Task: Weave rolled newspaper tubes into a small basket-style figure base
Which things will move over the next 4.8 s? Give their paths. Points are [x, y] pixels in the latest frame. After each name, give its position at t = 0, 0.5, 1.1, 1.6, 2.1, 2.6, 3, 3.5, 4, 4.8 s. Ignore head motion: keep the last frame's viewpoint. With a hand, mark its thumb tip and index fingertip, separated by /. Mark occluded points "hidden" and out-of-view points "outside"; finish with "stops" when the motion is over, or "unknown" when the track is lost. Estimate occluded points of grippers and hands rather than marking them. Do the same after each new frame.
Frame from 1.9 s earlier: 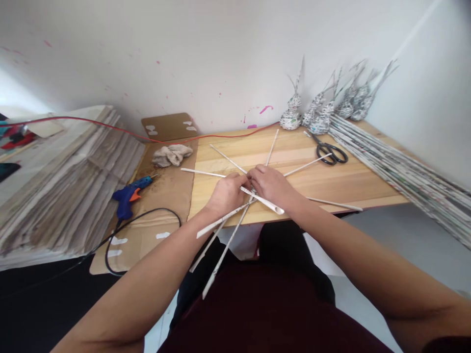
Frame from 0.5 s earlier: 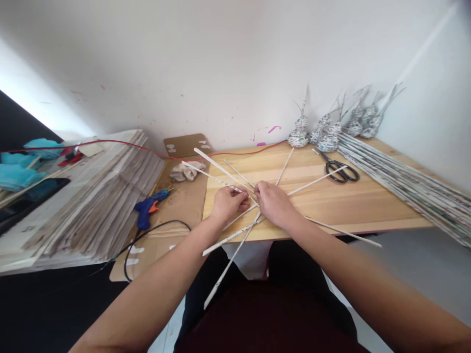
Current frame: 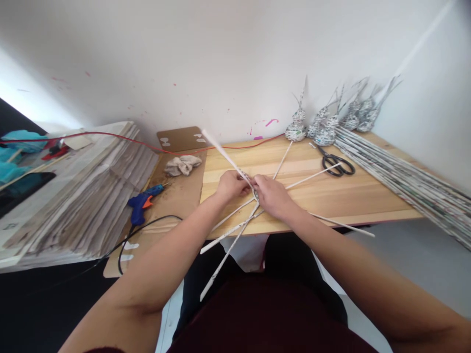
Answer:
woven newspaper-tube base with spokes: [255, 192] [255, 192] [255, 194] [257, 194] [258, 195] [259, 195] [261, 195] [266, 196] stops
left hand: [251, 183]/[252, 183] [253, 180]/[251, 182] [250, 197]/[249, 197] [253, 196]/[260, 193] [257, 192]/[257, 194] [254, 190]/[256, 193] [257, 192]/[264, 184] [261, 194]/[266, 190] [261, 194]/[267, 185] [261, 193]/[267, 189]
right hand: [256, 187]/[252, 187] [255, 184]/[255, 180] [256, 185]/[257, 186] [258, 188]/[258, 187] [262, 184]/[259, 183] [263, 185]/[260, 185] [263, 185]/[261, 185] [269, 173]/[270, 175] [279, 175]/[281, 175] [273, 181]/[270, 180]

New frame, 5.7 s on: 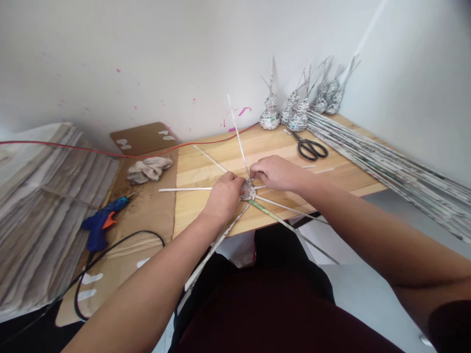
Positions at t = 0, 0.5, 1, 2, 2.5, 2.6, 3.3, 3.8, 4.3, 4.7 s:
left hand: [241, 190]/[245, 185] [240, 189]/[244, 184] [240, 189]/[244, 184] [244, 193]/[249, 192] [249, 196]/[254, 190] [249, 196]/[254, 190] [250, 196]/[259, 193] [252, 197]/[259, 193] [252, 197]/[257, 197] [252, 197]/[258, 197]
right hand: [260, 175]/[252, 181] [256, 179]/[257, 182] [256, 177]/[257, 181] [258, 185]/[260, 188] [263, 189]/[265, 194] [267, 192]/[267, 197] [266, 197]/[263, 199] [268, 206]/[271, 206] [269, 201]/[269, 199] [277, 209]/[268, 210]

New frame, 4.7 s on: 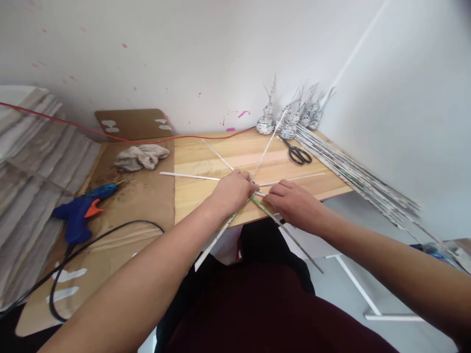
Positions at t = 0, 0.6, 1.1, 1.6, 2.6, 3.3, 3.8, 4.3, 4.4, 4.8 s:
left hand: [254, 191]/[257, 192] [255, 192]/[259, 191] [256, 192]/[258, 191] [255, 194]/[258, 191] [254, 193]/[256, 193] [256, 194]/[256, 192] [256, 195]/[259, 191] [253, 195]/[258, 190] [253, 195]/[258, 190] [249, 192]/[249, 180]
right hand: [276, 202]/[268, 204] [280, 213]/[269, 212] [279, 209]/[270, 209] [283, 204]/[267, 203] [261, 197]/[253, 203] [252, 222]/[237, 207] [263, 197]/[260, 199] [261, 192]/[259, 195] [261, 192]/[259, 195] [257, 175]/[250, 175]

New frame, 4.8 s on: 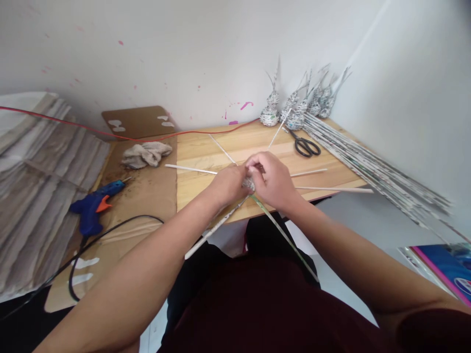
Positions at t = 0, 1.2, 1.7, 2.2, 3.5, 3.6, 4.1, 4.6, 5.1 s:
woven newspaper-tube base with spokes: [249, 184] [244, 182] [244, 182] [242, 183] [238, 183] [236, 182] stops
left hand: [250, 187]/[251, 174] [225, 198]/[227, 200] [232, 223]/[235, 210] [220, 185]/[221, 186] [231, 185]/[234, 188] [230, 185]/[233, 187] [221, 184]/[224, 185] [223, 188]/[226, 187] [227, 180]/[231, 175]
right hand: [257, 170]/[249, 170] [243, 166]/[240, 169] [241, 167]/[241, 170] [235, 172]/[238, 175] [235, 176]/[235, 177] [234, 178]/[234, 178] [228, 185]/[231, 181] [234, 178]/[234, 179] [236, 177]/[235, 178]

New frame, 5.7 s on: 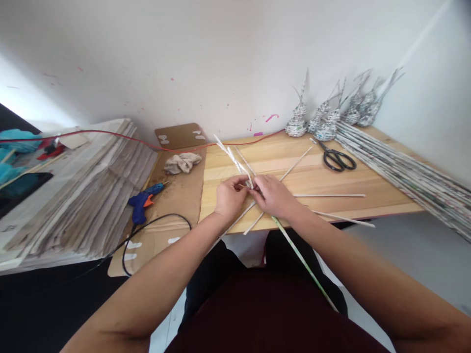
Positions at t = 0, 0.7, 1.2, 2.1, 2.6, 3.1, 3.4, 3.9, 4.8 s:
left hand: [246, 189]/[250, 179] [249, 186]/[254, 177] [254, 183]/[255, 173] [248, 186]/[252, 180] [261, 203]/[261, 203] [258, 200]/[260, 202] [255, 198]/[256, 200] [253, 196]/[255, 185] [252, 193]/[255, 191]
right hand: [252, 190]/[253, 190] [259, 189]/[254, 187] [262, 193]/[254, 189] [256, 185]/[249, 183] [256, 183]/[253, 186] [258, 185]/[253, 186] stops

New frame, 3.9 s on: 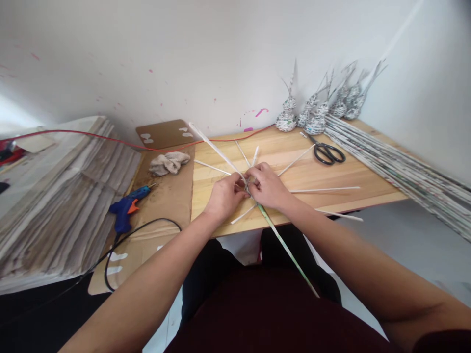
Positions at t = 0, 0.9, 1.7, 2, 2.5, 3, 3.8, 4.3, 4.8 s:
left hand: [246, 194]/[247, 183] [245, 192]/[248, 189] [240, 196]/[249, 185] [247, 192]/[248, 187] [247, 191]/[246, 186] [246, 191]/[246, 179] [247, 191]/[249, 186] [247, 188]/[248, 188] [244, 185]/[243, 185]

